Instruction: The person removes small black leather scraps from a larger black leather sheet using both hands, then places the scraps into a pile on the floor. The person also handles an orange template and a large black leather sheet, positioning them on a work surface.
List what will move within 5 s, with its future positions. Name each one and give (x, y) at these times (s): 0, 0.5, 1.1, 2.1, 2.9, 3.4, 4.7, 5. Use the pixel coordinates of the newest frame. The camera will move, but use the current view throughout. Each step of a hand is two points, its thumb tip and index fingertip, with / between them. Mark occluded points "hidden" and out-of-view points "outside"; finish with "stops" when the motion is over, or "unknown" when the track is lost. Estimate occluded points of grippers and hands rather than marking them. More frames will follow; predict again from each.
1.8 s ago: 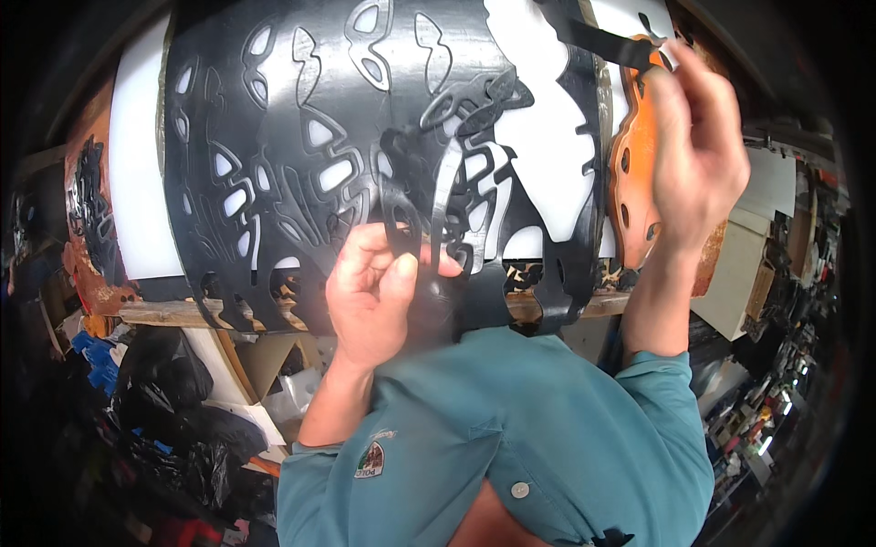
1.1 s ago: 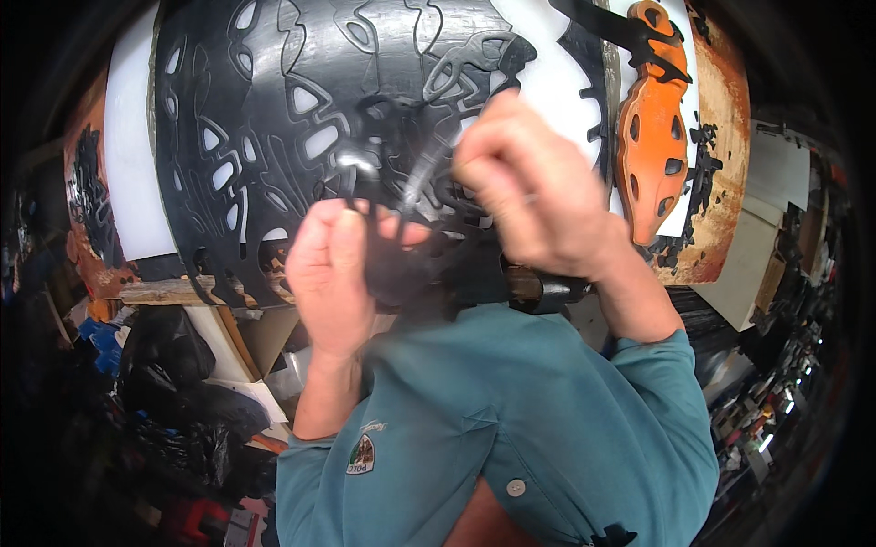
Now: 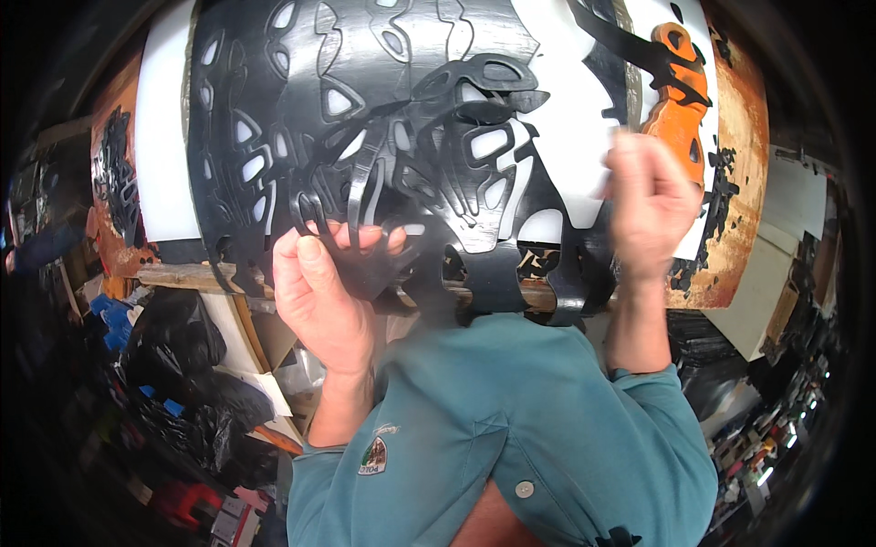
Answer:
large black leather sheet: (397, 89) (397, 89) (397, 89) (397, 89) (397, 89) (397, 89) (373, 122) (364, 119)
bunch of black leather cutouts: (376, 185) (430, 194) (228, 155) (220, 147) (213, 148) (209, 150) (332, 150) (330, 174)
left hand: (304, 244)/(329, 235) (432, 238)/(438, 204) (249, 253)/(249, 234) (208, 179)/(203, 177) (180, 191)/(201, 187) (219, 214)/(204, 194) (296, 282)/(312, 281) (308, 268)/(322, 262)
right hand: (605, 137)/(599, 157) (452, 234)/(425, 180) (248, 195)/(204, 162) (231, 140)/(235, 141) (223, 146)/(221, 139) (213, 149)/(220, 134) (371, 213)/(332, 193) (348, 272)/(324, 236)

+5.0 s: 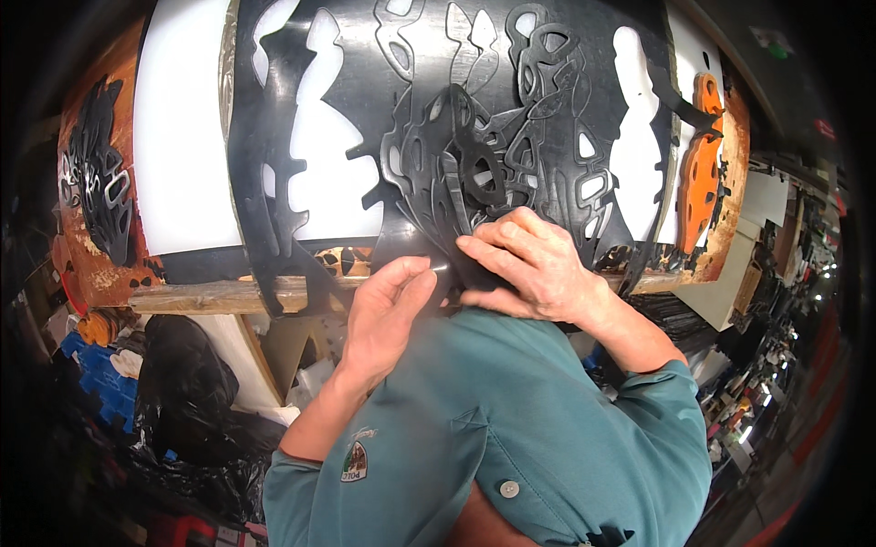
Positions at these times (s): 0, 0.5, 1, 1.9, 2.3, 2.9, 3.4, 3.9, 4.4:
large black leather sheet: (452, 116) (456, 105) (447, 106) (444, 96) (453, 77) (453, 77) (453, 77) (493, 107) (526, 109)
bunch of black leather cutouts: (468, 171) (485, 148) (455, 148) (631, 115) (626, 147) (577, 185) (642, 214) (646, 166) (626, 184)
left hand: (427, 275)/(439, 268) (434, 264)/(414, 262) (451, 185)/(434, 189) (232, 212)/(247, 228) (299, 219)/(302, 189) (528, 230)/(534, 214) (478, 284)/(508, 270) (510, 256)/(503, 242) (554, 231)/(545, 234)
right hand: (481, 276)/(474, 238) (537, 153)/(517, 161) (497, 170)/(465, 166) (721, 134)/(704, 114) (723, 171)/(692, 125) (658, 205)/(643, 167) (744, 232)/(724, 190) (649, 228)/(665, 215) (619, 250)/(634, 235)

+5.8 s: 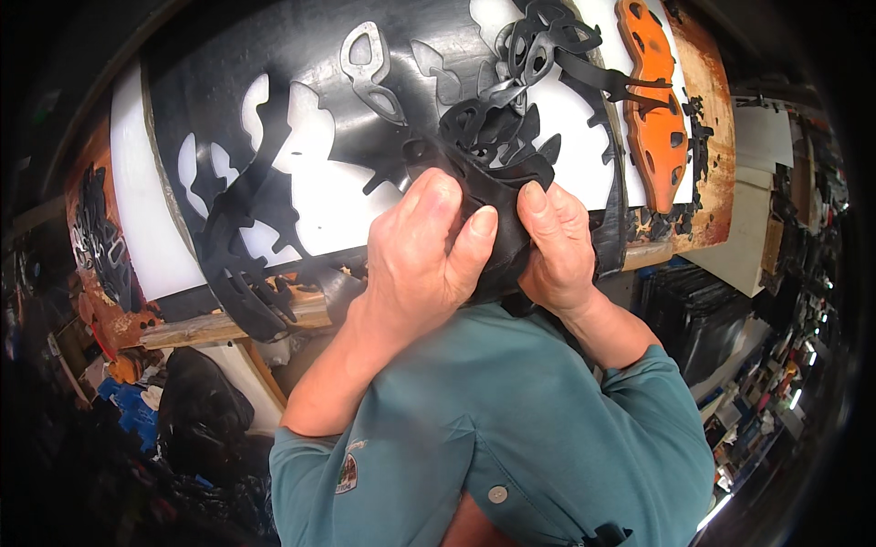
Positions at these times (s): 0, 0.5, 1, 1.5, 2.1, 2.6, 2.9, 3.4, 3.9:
large black leather sheet: (370, 116) (370, 116) (370, 116) (379, 78) (351, 85) stops
bunch of black leather cutouts: (490, 171) (484, 174) (482, 185) (613, 131) (586, 144) hidden (441, 126) (358, 173) hidden
left hand: (483, 208)/(456, 209) (475, 223)/(449, 208) (366, 186)/(382, 174) (352, 247)/(349, 245) (546, 262)/(588, 205) (425, 201)/(428, 174) (393, 194)/(432, 189) (401, 208)/(419, 230) unknown
right hand: (518, 186)/(481, 180) (517, 189)/(478, 172) (547, 164)/(516, 160) (723, 147)/(696, 110) (694, 159)/(651, 120) unknown

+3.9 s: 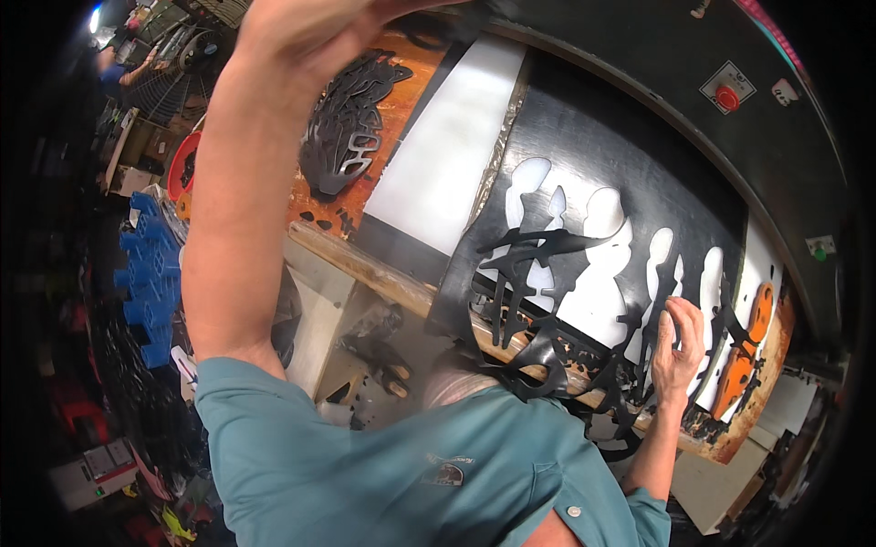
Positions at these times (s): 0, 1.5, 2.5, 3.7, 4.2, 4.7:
orange cutting die: (746, 356) (746, 356) (789, 386) (743, 377) (737, 359) (750, 392)
large black leather sheet: (616, 226) (621, 260) (621, 256) (628, 259) stops
left hand: outside (591, 255)/(608, 217) (551, 190)/(560, 160) (539, 177)/(539, 154) (562, 180)/(558, 153) (716, 358)/(733, 326)
right hand: (668, 318)/(670, 305) (617, 395)/(642, 371) (779, 430)/(787, 398) (750, 413)/(738, 393) (692, 391)/(737, 377) (738, 418)/(747, 391)

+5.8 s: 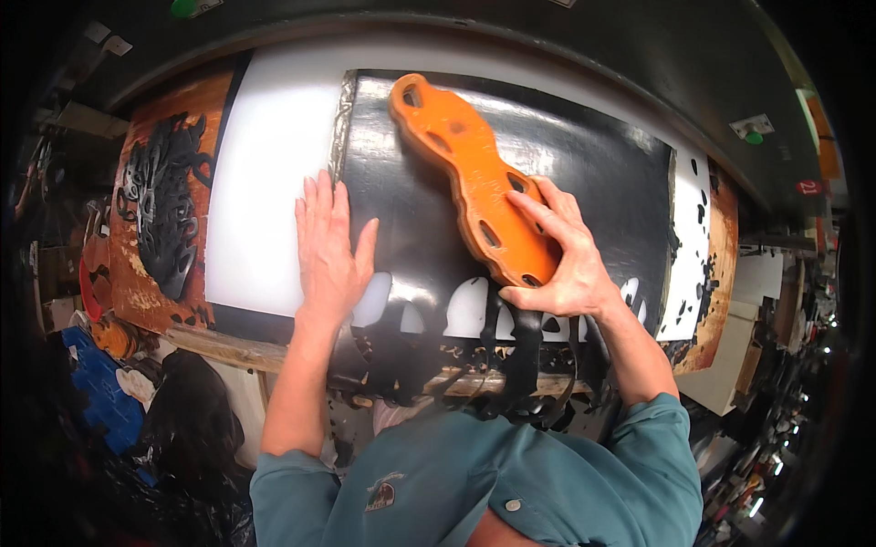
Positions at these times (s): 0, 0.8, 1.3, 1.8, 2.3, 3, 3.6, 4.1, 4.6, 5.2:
orange cutting die: (476, 178) (453, 186) (453, 186) hidden hidden (454, 252) (394, 313) (468, 321) (502, 344) (529, 334)
large black leather sheet: (506, 219) (506, 219) (508, 257) (504, 290) (510, 310) (484, 304) (474, 355) stops
black perforated leather cutout: hidden hidden hidden hidden hidden hidden hidden (443, 302) (420, 349) (426, 359)
left hand: (366, 224)/(341, 182) (390, 207)/(384, 166) (435, 355)/(434, 354) (437, 338)/(425, 350) (434, 323)/(418, 332) (431, 371)/(426, 379) (377, 380)/(358, 360) (426, 406)/(396, 369) (426, 417)/(433, 423) (432, 359)/(429, 326)
right hand: (516, 292)/(512, 198) (553, 294)/(566, 245) (591, 324)/(600, 328) (738, 292)/(734, 287) (606, 325)/(610, 332) (616, 355)/(613, 352) (428, 401)/(437, 352) (494, 442)/(492, 353) (515, 446)/(521, 369) (552, 405)/(563, 364)

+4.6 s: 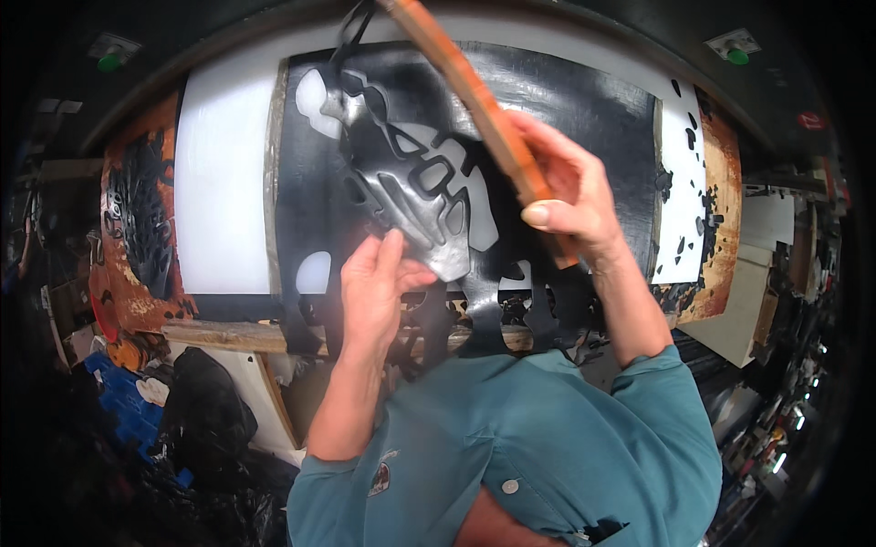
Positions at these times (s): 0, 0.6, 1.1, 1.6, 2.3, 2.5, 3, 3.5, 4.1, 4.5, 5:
orange cutting die: (486, 116) (523, 125) (515, 146) (504, 144) hidden hidden hidden (539, 156) (512, 126) (566, 116) (727, 167)
large black leather sheet: (472, 191) (472, 191) (472, 191) (490, 195) (508, 271) (512, 296) (512, 296) (504, 224) (490, 189) stops
black perforated leather cutout: (397, 171) (405, 183) (405, 183) (405, 183) hidden hidden hidden (425, 213) (453, 180) stops
black perforated leather cutout: hidden hidden hidden hidden hidden hidden hidden hidden hidden (536, 107) (544, 155)
left hand: (401, 229)/(413, 243) (395, 120)/(388, 84) (393, 114)/(403, 70) (376, 124)/(382, 87) (465, 305)/(462, 309) (463, 299)/(459, 304) (459, 291)/(449, 302) (466, 296)/(459, 309) (446, 133)/(436, 102) (449, 139)/(436, 105) (442, 137)/(426, 106)
right hand: (527, 215)/(511, 117) (574, 220)/(571, 136) (586, 231)/(620, 168) (585, 228)/(618, 173) (720, 232)/(718, 230) (642, 277)/(641, 279) (626, 279)/(626, 280) (624, 291)/(630, 284) (561, 210)/(561, 128) (631, 190)/(596, 109) (765, 232)/(727, 167)

